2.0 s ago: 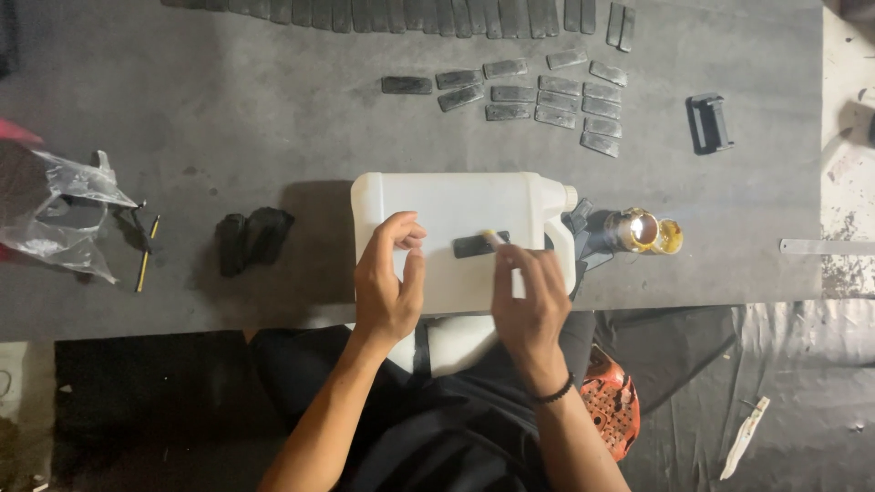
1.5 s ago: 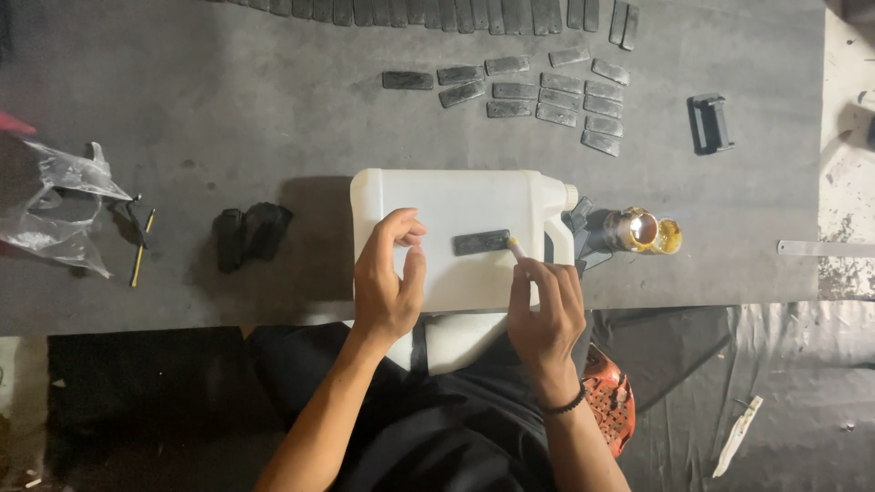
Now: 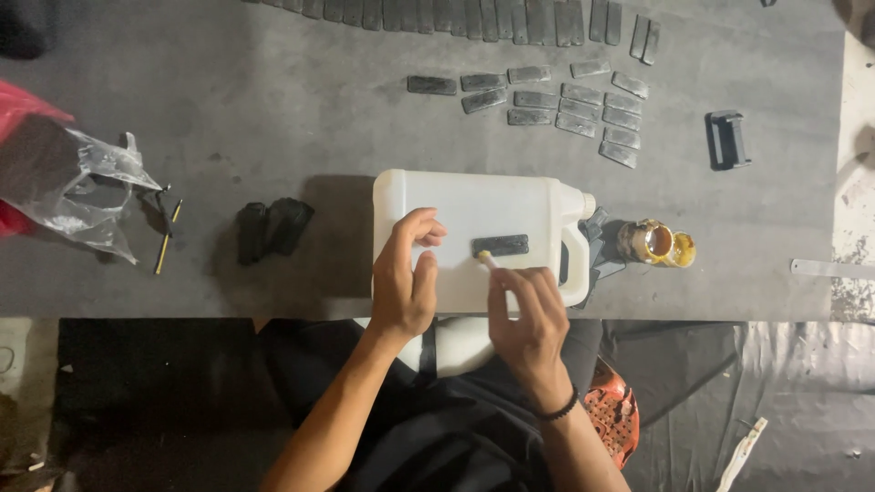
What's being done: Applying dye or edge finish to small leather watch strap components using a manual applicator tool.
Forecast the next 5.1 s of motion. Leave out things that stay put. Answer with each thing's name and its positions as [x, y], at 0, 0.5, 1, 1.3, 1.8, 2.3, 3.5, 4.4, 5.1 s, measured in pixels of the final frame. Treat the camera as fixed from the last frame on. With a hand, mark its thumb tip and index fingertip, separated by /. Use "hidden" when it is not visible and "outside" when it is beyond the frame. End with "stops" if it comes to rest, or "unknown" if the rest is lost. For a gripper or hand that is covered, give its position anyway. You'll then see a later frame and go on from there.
white applicator stick with yellow tip: [495, 267] [499, 268] [516, 269] [572, 262] [588, 262] [581, 255] [587, 243] [582, 218] [578, 218]
small black leather strip: [500, 246] [500, 246] [500, 246] [500, 246] [501, 253] [504, 245] [407, 122] [427, 115] [427, 111]
left hand: [424, 257]/[436, 217] [424, 258]/[435, 217] [426, 259]/[435, 216] [430, 262]/[441, 224] [472, 304]/[469, 264] [478, 281]/[459, 245] [380, 123]/[356, 101] [404, 104]/[405, 94] [393, 105]/[403, 94]
right hand: [501, 274]/[491, 271] [506, 274]/[496, 271] [524, 277]/[517, 278] [582, 273]/[578, 272] [603, 274]/[601, 262] [598, 260]/[591, 249] [600, 251]/[598, 247] [596, 226]/[595, 218] [591, 225]/[590, 218]

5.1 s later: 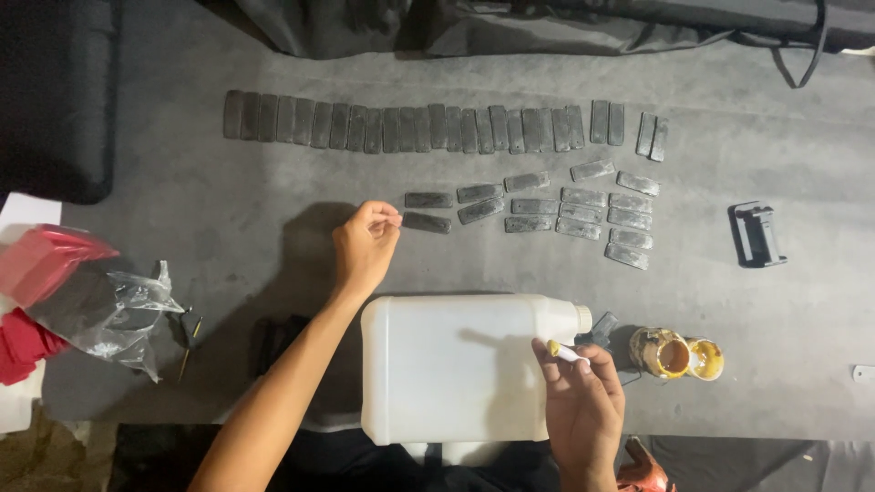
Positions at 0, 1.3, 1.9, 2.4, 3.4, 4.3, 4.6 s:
white applicator stick with yellow tip: [567, 354] [460, 433] [545, 455] [629, 439] [731, 390] outside [685, 471]
small black leather strip: hidden [245, 349] [478, 394] [489, 380] stops
left hand: [389, 228]/[397, 219] [233, 386]/[216, 377] [452, 427]/[450, 412] [457, 411]/[460, 384] [449, 394]/[456, 374] [435, 399]/[444, 374] [424, 394]/[434, 371]
right hand: [581, 362]/[580, 356] [478, 442]/[470, 434] [560, 469]/[557, 457] [654, 459]/[646, 440] [744, 398]/[743, 397] outside outside

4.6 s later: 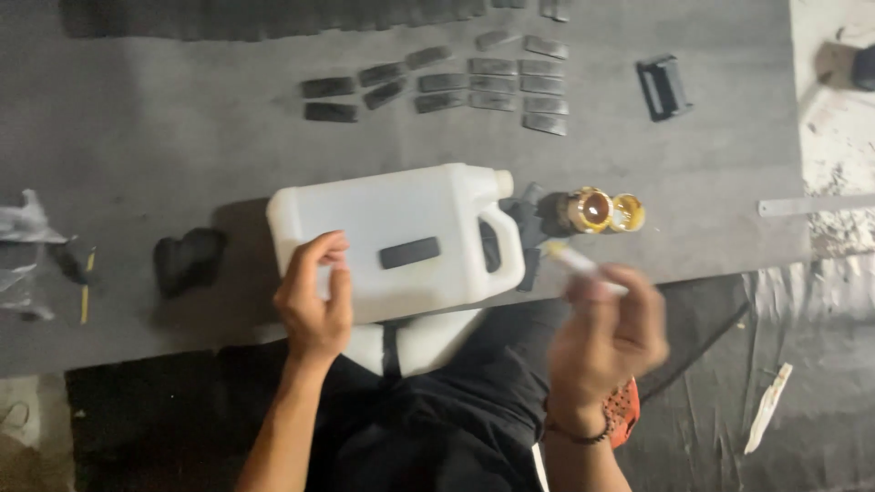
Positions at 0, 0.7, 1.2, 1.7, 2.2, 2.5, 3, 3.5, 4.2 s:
white applicator stick with yellow tip: [580, 264] [405, 263] [394, 270] [396, 261] [372, 273] [370, 274] [389, 270] [380, 275] [432, 256]
left hand: [332, 264]/[338, 238] [326, 265]/[324, 234] [325, 267]/[326, 233] [323, 268]/[321, 231] stops
right hand: [602, 281]/[604, 276] [412, 270]/[402, 263] [400, 280]/[391, 276] [404, 266]/[394, 260] [380, 278]/[368, 276] [376, 277]/[364, 272] [399, 275]/[387, 271] [386, 287]/[372, 285] [441, 260]/[432, 255]

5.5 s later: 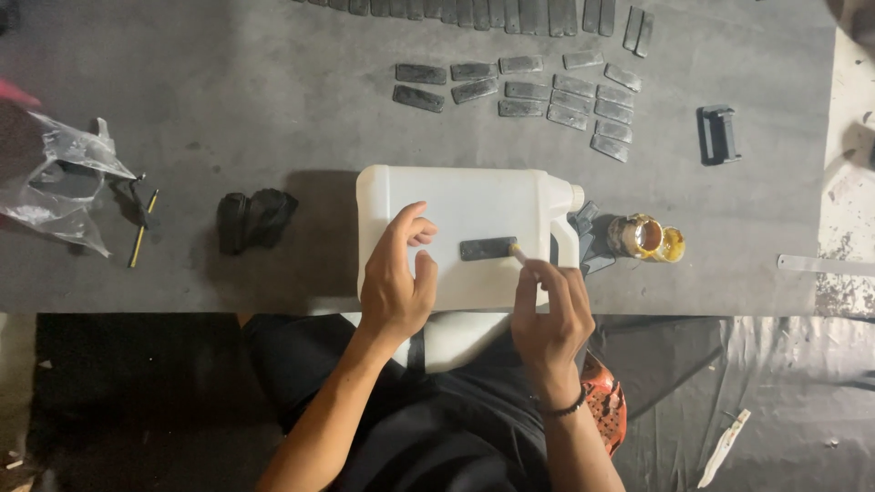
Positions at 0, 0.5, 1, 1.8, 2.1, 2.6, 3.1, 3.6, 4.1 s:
white applicator stick with yellow tip: [522, 260] [519, 265] [492, 256] [472, 268] [515, 265] [579, 263] [561, 254] stops
left hand: [419, 253]/[423, 209] [418, 255]/[422, 209] [417, 255]/[421, 209] [416, 256]/[419, 206] [416, 256]/[419, 207] [423, 272]/[452, 246] [451, 290]/[441, 245] [459, 285]/[440, 248] [477, 260]/[453, 232]
right hand: [534, 267]/[527, 263] [528, 272]/[520, 269] [496, 268]/[486, 264] [482, 275]/[473, 272] [526, 275]/[515, 269] [595, 278]/[594, 261] [579, 265]/[571, 250] stops

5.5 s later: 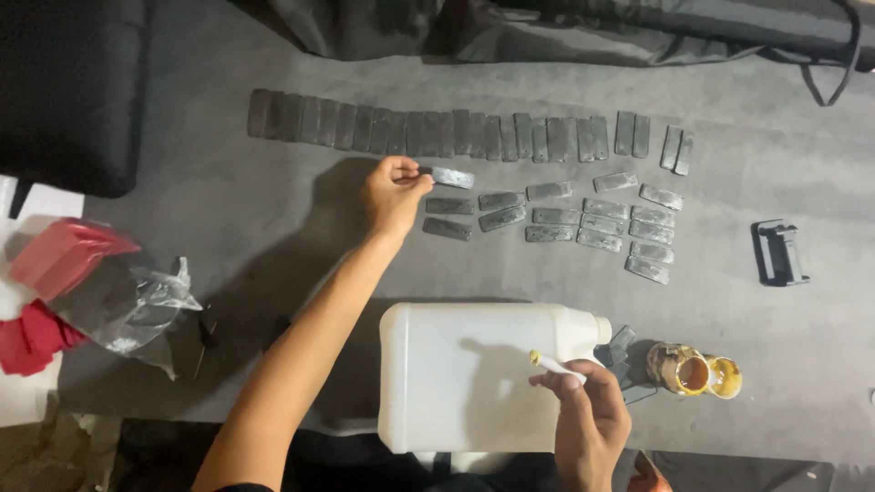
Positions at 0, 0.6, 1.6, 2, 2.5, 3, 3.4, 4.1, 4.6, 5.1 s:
white applicator stick with yellow tip: [555, 366] [553, 371] [540, 401] [460, 437] [476, 473] [583, 479] [681, 459] [726, 397] [789, 432] [747, 414]
small black leather strip: [453, 178] [502, 173] stops
small black leather strip: hidden hidden hidden [248, 370] [254, 373] [502, 427] [513, 412] [511, 403] stops
left hand: [429, 180]/[418, 170] [478, 171]/[479, 167] [369, 360]/[377, 369] [275, 396]/[269, 391] [258, 389]/[244, 385] [469, 445]/[475, 458] [493, 434]/[504, 434] [498, 426]/[499, 414] [491, 427]/[499, 419] [488, 426]/[498, 420]
right hand: [571, 377]/[566, 369] [571, 381]/[563, 374] [556, 414]/[554, 400] [473, 450]/[472, 434] [486, 487]/[484, 471] outside/[598, 484] [691, 480]/[694, 465] [725, 396]/[726, 395] [801, 440]/[798, 435] [754, 418]/[751, 415]

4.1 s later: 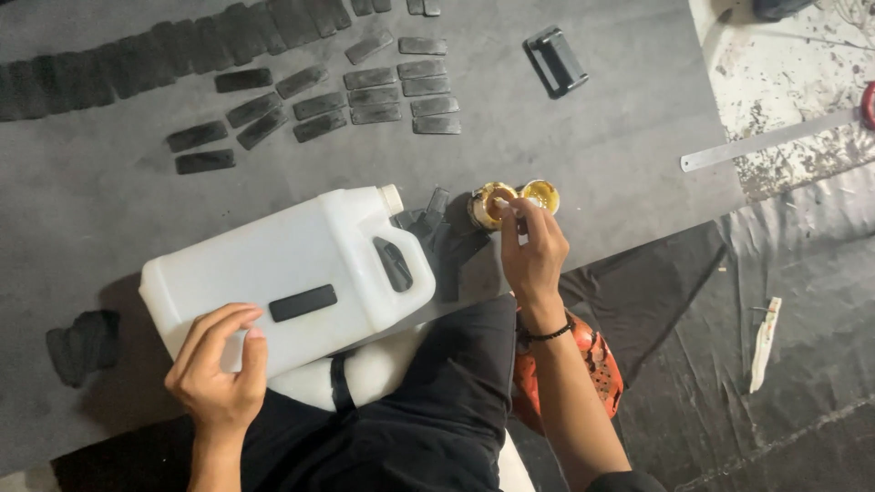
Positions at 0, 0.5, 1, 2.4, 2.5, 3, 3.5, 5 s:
white applicator stick with yellow tip: [511, 210] [542, 211] [518, 213] [539, 207] [506, 230] [524, 260] [298, 312] [280, 327]
small black leather strip: [302, 302] [302, 302] [302, 302] [302, 302] [302, 302] [302, 302] [297, 305] [276, 310]
left hand: [249, 323]/[257, 313] [248, 328]/[257, 318] [245, 329]/[257, 319] [234, 334]/[237, 318] [234, 337]/[235, 318] [223, 341]/[229, 320] [262, 332]/[254, 303] [207, 345]/[193, 307]
right hand: [511, 209]/[510, 208] [552, 212]/[550, 210] [526, 215]/[521, 213] [554, 215]/[555, 210] [516, 227]/[516, 224] [552, 276]/[541, 271] [310, 314]/[319, 297] [294, 336]/[278, 335]

